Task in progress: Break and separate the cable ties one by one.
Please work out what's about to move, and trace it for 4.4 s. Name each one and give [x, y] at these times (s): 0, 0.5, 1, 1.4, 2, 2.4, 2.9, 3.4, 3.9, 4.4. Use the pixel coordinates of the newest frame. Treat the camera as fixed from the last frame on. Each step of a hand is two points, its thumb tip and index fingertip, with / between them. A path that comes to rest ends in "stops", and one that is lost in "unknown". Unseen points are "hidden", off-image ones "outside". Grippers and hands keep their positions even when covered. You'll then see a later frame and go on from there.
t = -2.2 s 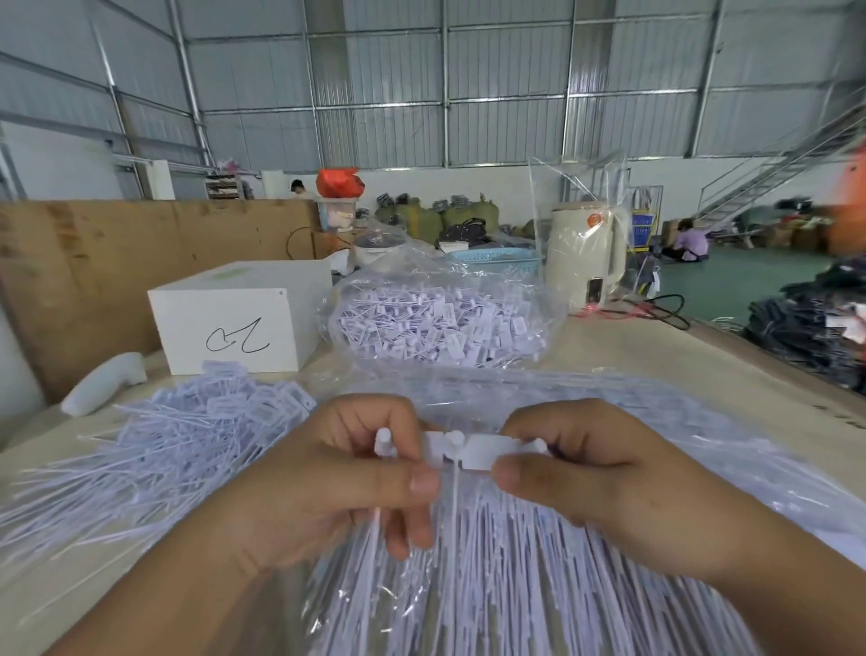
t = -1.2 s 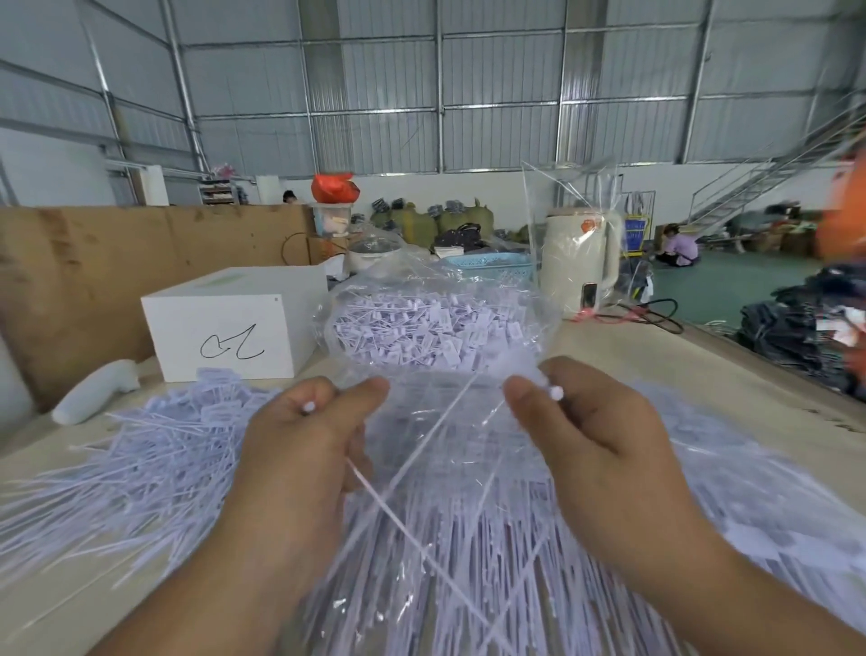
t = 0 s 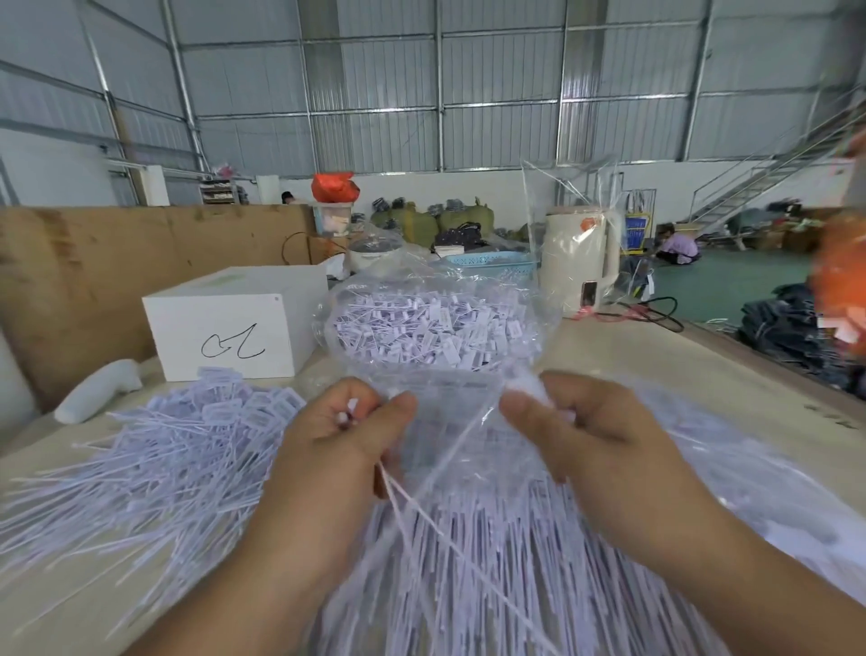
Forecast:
set of white cable ties: [514, 390] [466, 458] [454, 453] [447, 435] [451, 493] [453, 478] [461, 449] [432, 448] [459, 486] [440, 446]
left hand: [426, 402]/[368, 442] [474, 459]/[504, 442] [499, 511]/[471, 478] [497, 448]/[469, 448] [477, 541]/[514, 508] [471, 528]/[494, 487] [491, 460]/[481, 460] [508, 468]/[456, 467] [533, 513]/[530, 473] [475, 461]/[458, 455]
right hand: [511, 394]/[545, 443] [474, 497]/[473, 482] [485, 452]/[557, 482] [520, 371]/[576, 426] [464, 514]/[481, 505] [475, 486]/[517, 506] [477, 446]/[513, 474] [513, 374]/[529, 409] [487, 458]/[476, 344] [495, 450]/[488, 441]

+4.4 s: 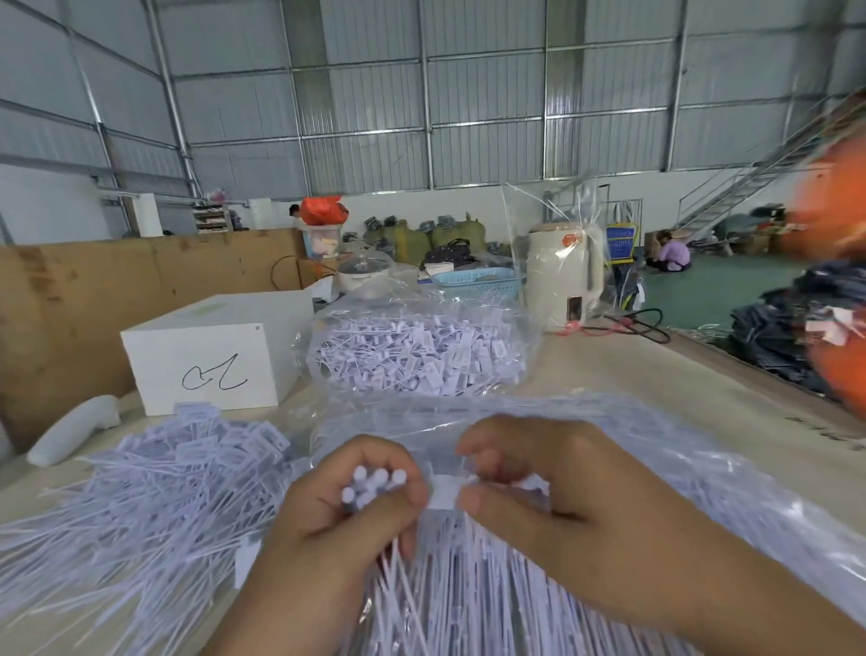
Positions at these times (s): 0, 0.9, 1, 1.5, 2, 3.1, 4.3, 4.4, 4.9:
set of white cable ties: [399, 490] [341, 456] [327, 456] [417, 531] [406, 488] [416, 513] [425, 553] [423, 541] [407, 494]
left hand: [432, 507]/[421, 497] [390, 441]/[349, 465] [370, 445]/[339, 471] [445, 564]/[479, 545] [457, 465]/[421, 507] [469, 540]/[456, 521] [484, 602]/[488, 555] [474, 594]/[471, 558] [445, 499]/[440, 493]
right hand: [455, 492]/[450, 482] [515, 375]/[522, 425] [521, 375]/[536, 419] [432, 539]/[441, 505] [418, 468]/[472, 509] [460, 510]/[537, 545] [445, 553]/[440, 528] [459, 549]/[489, 564] [442, 469]/[473, 491]

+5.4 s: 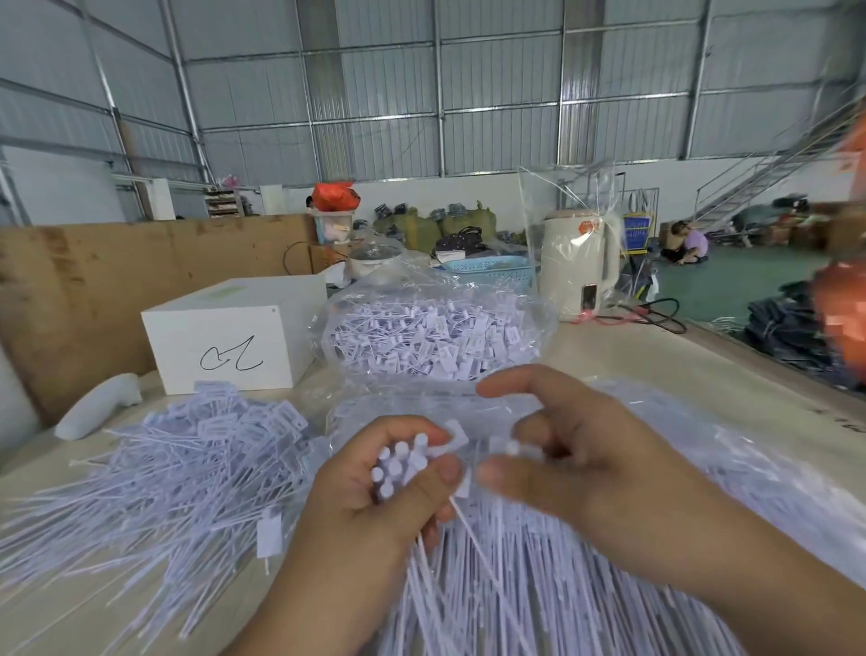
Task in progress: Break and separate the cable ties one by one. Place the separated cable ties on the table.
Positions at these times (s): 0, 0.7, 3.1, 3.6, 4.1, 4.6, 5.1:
set of white cable ties: [413, 464] [435, 532] [427, 416] [277, 376] [287, 434] [268, 454] [268, 454]
clear plastic bag of cable tie rows: [568, 480] [568, 480] [568, 480] [568, 480] [564, 472] [558, 454] [563, 449]
left hand: [459, 471]/[457, 452] [479, 572]/[474, 555] [484, 499]/[436, 415] [282, 389]/[263, 425] [299, 453]/[276, 437] [443, 536]/[467, 516] [423, 489]/[421, 448]
right hand: [459, 476]/[466, 410] [456, 594]/[486, 540] unknown

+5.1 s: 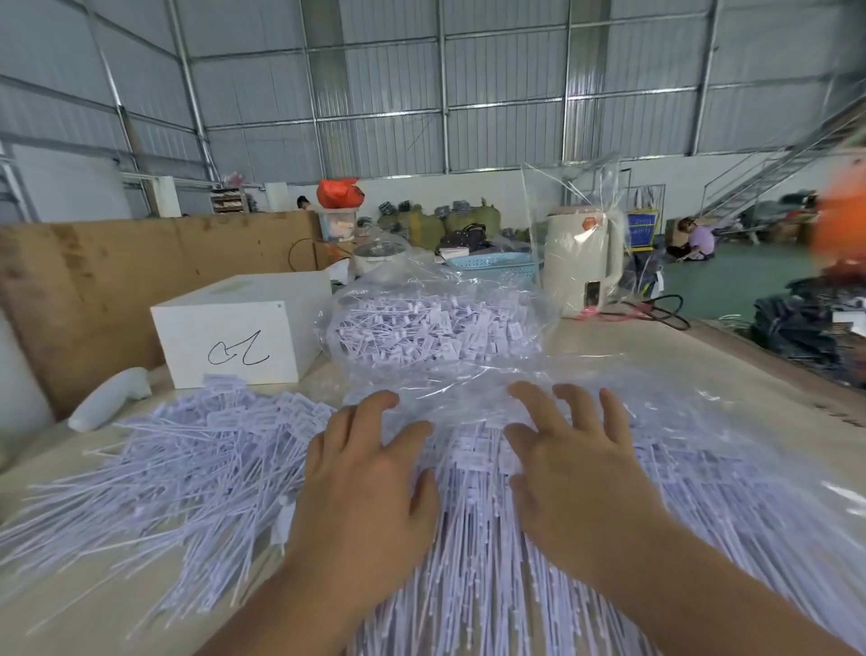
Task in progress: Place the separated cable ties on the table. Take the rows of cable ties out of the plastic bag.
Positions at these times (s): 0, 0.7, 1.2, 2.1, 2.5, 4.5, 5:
clear plastic bag of cable tie rows: [562, 440] [576, 435] [557, 429] [543, 410] [537, 431] stops
row of white cable ties: hidden [510, 448] [480, 437] [497, 432] [458, 408] [457, 400] [455, 414]
left hand: [425, 478]/[423, 439] [447, 478]/[435, 512] [478, 463]/[453, 419] [463, 459]/[478, 413] [406, 402]/[432, 406] [426, 387]/[478, 379] [459, 425]/[481, 437]
right hand: [516, 465]/[505, 431] [528, 449]/[525, 417] [517, 469]/[495, 439] [459, 460]/[500, 419] [511, 406]/[544, 432] [403, 464]/[389, 436] [461, 455]/[461, 448]

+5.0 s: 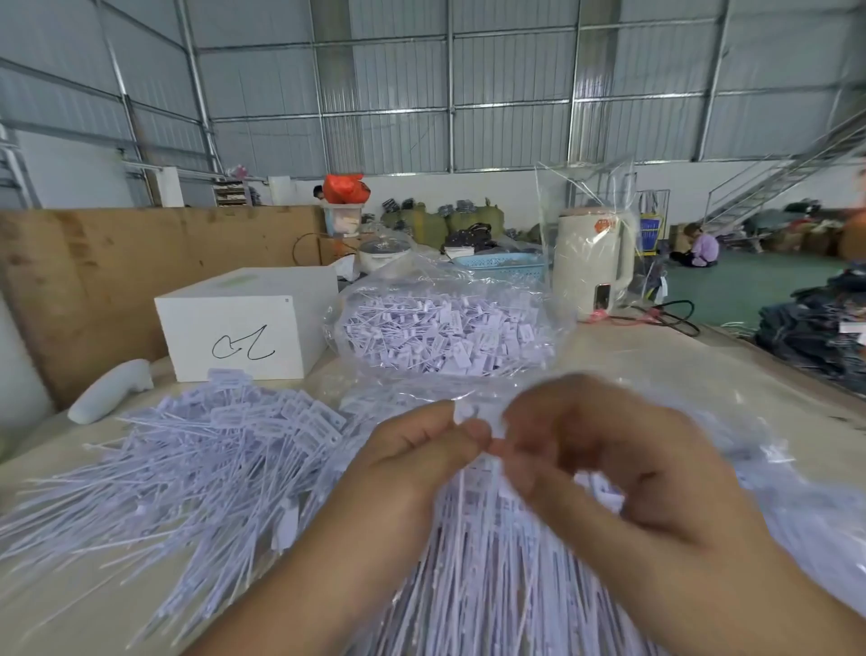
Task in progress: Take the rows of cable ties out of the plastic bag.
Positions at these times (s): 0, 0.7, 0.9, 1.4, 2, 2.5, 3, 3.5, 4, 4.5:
clear plastic bag of cable tie rows: [575, 446] [575, 446] [575, 446] [575, 446] [568, 458] [568, 458] [574, 457] [567, 462] [580, 471] [580, 471]
row of white cable ties: [480, 419] [475, 363] [451, 360] [526, 322] [564, 338] [520, 353] [515, 355] [570, 379] [519, 378] [522, 472]
left hand: [487, 431]/[507, 445] [406, 367]/[431, 359] [365, 333]/[394, 343] [450, 426]/[445, 437] [502, 455]/[498, 432] [478, 447]/[442, 424] [496, 455]/[471, 399] [459, 442]/[442, 447] [446, 384]/[455, 381] [514, 493]/[464, 532]
right hand: [498, 467]/[499, 459] [586, 409]/[547, 412] [539, 423]/[511, 395] [644, 358]/[593, 324] [643, 346]/[613, 347] [614, 370]/[585, 362] [597, 391]/[568, 387] [621, 366]/[624, 380] [600, 393]/[597, 416] [561, 436]/[553, 444]

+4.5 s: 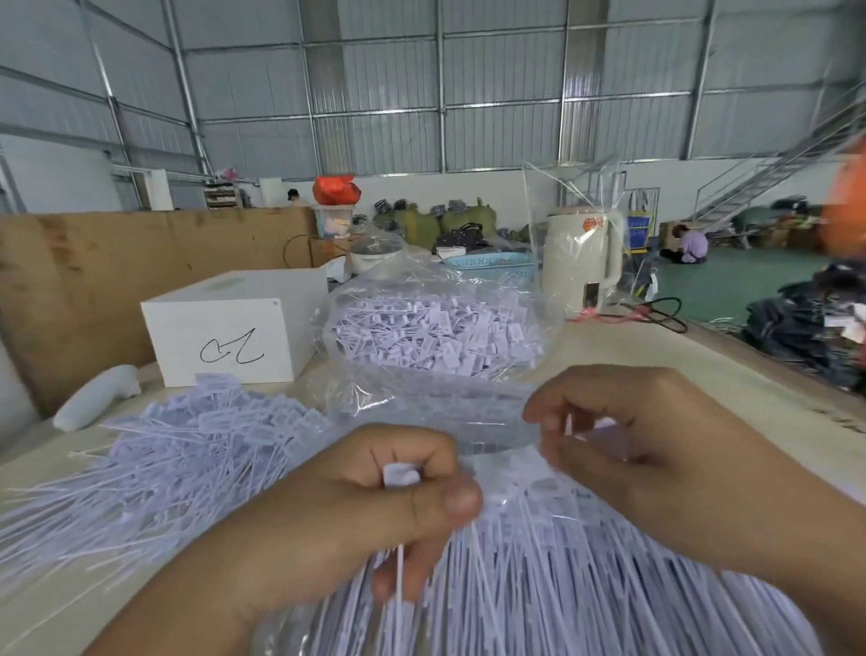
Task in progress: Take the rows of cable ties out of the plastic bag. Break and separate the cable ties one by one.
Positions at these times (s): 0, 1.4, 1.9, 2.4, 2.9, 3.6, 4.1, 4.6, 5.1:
row of white cable ties: [501, 471] [500, 445] [482, 527] [401, 469] [476, 515] [452, 472] [471, 465] [447, 481] [443, 480]
left hand: [488, 492]/[441, 531] [513, 462]/[532, 447] [541, 613]/[491, 582] [489, 464]/[403, 514] [503, 466]/[537, 460] [506, 491]/[452, 535] [489, 471]/[488, 462] [487, 489]/[526, 477] [475, 519]/[471, 524]
right hand: [542, 434]/[533, 443] [505, 474]/[507, 385] [503, 516]/[569, 507] [521, 377]/[575, 430] [475, 487]/[471, 457] [470, 458]/[545, 478] [500, 487]/[480, 439] [481, 506]/[475, 439] [492, 502]/[512, 526]

